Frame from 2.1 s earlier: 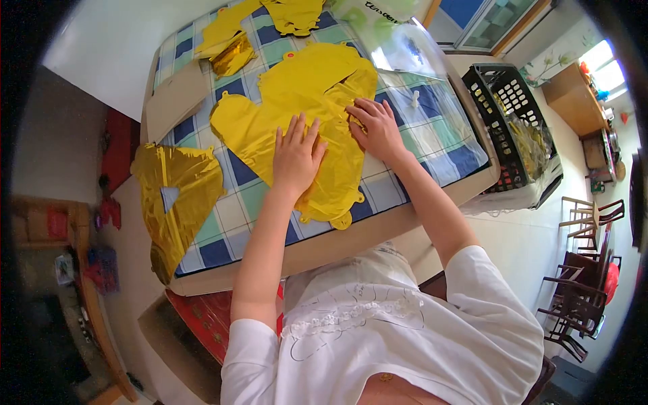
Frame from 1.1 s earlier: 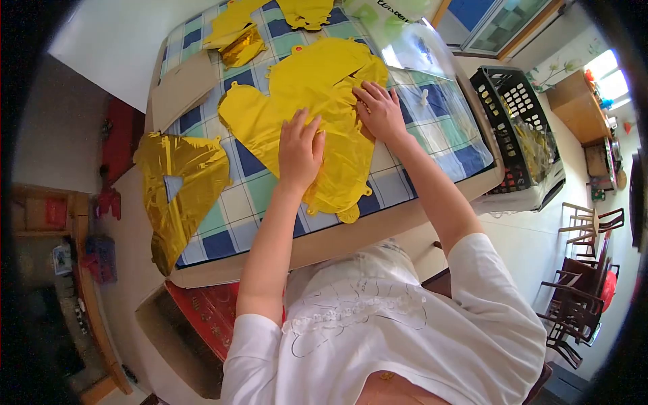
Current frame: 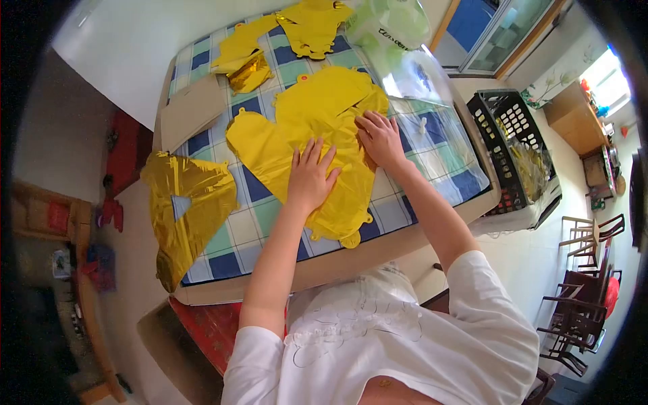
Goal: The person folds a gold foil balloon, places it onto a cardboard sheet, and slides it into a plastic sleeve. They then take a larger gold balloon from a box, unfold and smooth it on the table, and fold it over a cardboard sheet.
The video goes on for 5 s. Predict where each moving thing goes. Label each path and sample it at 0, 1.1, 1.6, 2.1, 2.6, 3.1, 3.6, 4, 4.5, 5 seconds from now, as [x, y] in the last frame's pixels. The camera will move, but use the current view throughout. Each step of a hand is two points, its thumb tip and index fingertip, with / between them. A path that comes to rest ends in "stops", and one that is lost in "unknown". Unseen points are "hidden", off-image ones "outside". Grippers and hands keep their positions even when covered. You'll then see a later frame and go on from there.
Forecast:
right hand: [361, 132]/[360, 117] [371, 125]/[380, 126] [360, 134]/[360, 119] [358, 142]/[357, 128] [357, 146]/[356, 128] [356, 144]/[356, 128] [368, 132]/[375, 113] [371, 127]/[376, 111] [376, 126]/[378, 114] [359, 151]/[348, 136]

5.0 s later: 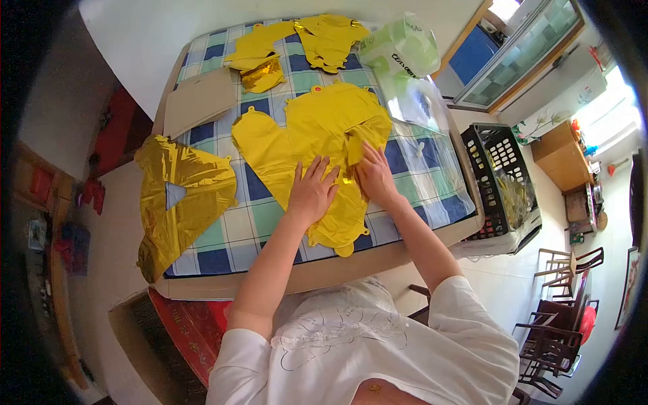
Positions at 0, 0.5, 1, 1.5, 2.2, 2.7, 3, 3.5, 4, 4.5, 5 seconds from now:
left hand: [335, 186]/[335, 168] [335, 187]/[334, 171] [328, 174]/[326, 157] [336, 184]/[336, 165] stops

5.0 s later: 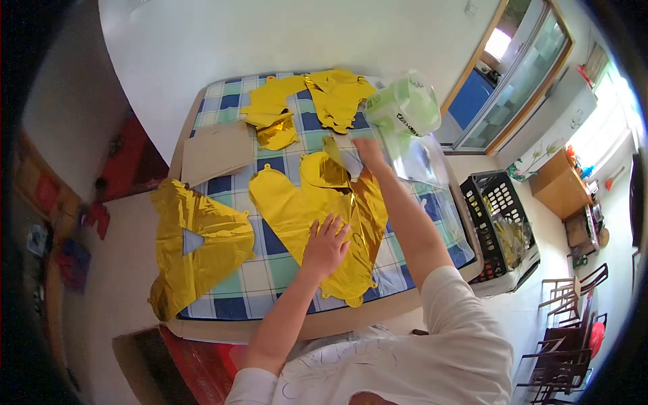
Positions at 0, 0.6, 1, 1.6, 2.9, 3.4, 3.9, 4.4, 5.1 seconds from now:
large gold foil balloon: [331, 213] [331, 212] [332, 213] [331, 213] [326, 224] stops
left hand: [348, 243]/[347, 225] [347, 244]/[346, 226] [347, 242]/[346, 226] [347, 241]/[346, 224] [340, 221]/[335, 213] [344, 195]/[344, 180] stops
right hand: [353, 140]/[353, 138] [338, 173]/[336, 163] [388, 193]/[397, 194] [386, 191]/[397, 180] [353, 216]/[349, 201] [352, 217]/[347, 202] [348, 184]/[343, 173] [346, 159]/[341, 149] [366, 217]/[353, 209]

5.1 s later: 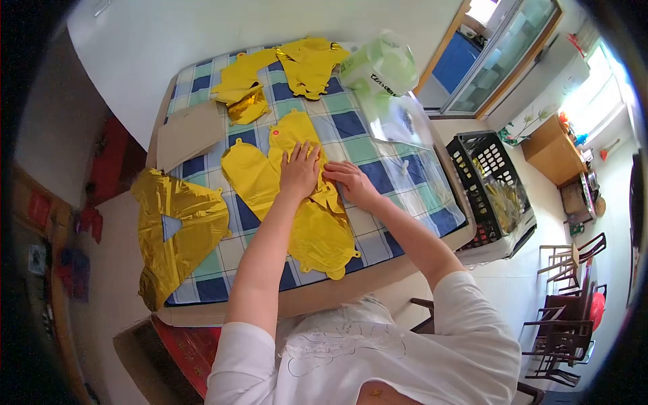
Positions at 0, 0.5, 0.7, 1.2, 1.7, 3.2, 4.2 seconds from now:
right hand: [343, 183]/[328, 175] [345, 189]/[329, 180] [360, 217]/[341, 211] [347, 213]/[337, 202] [341, 214]/[337, 191] [344, 211]/[339, 191] [358, 210]/[352, 194]

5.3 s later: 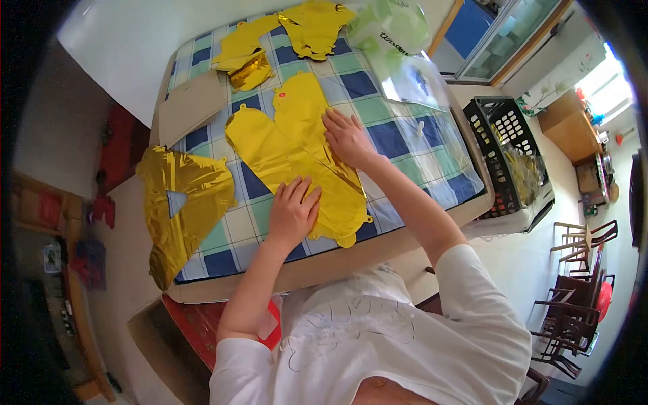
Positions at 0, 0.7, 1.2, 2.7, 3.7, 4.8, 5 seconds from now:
left hand: [315, 205]/[318, 189] [310, 127]/[310, 112] [312, 126]/[310, 110] [319, 124]/[321, 111] [319, 124]/[319, 111] [298, 105]/[285, 93] [289, 112]/[277, 102]
right hand: [327, 134]/[325, 116] [329, 133]/[325, 117] [328, 136]/[325, 119] [367, 145]/[352, 137] [322, 117]/[316, 103] [311, 120]/[308, 107] [311, 122]/[308, 109]

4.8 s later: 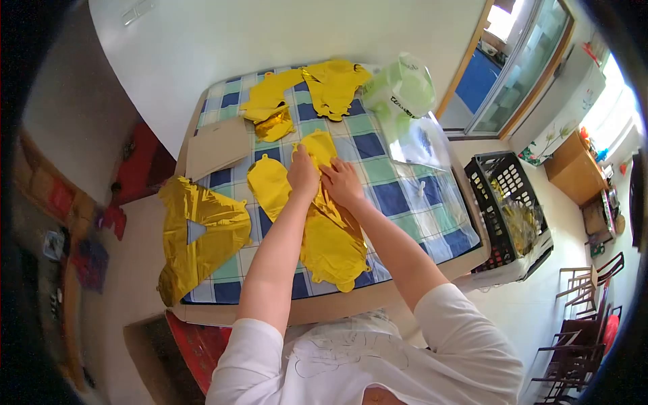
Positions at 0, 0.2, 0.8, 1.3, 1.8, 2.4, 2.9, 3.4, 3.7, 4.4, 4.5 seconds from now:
left hand: [313, 162]/[303, 149] [305, 167]/[296, 157] [313, 176]/[315, 164] [315, 177]/[313, 164] [291, 166]/[288, 159] [309, 163]/[296, 153] [311, 165]/[311, 158] [313, 169]/[312, 158] [313, 167]/[310, 157] [309, 159]/[303, 141] [309, 163]/[303, 143]

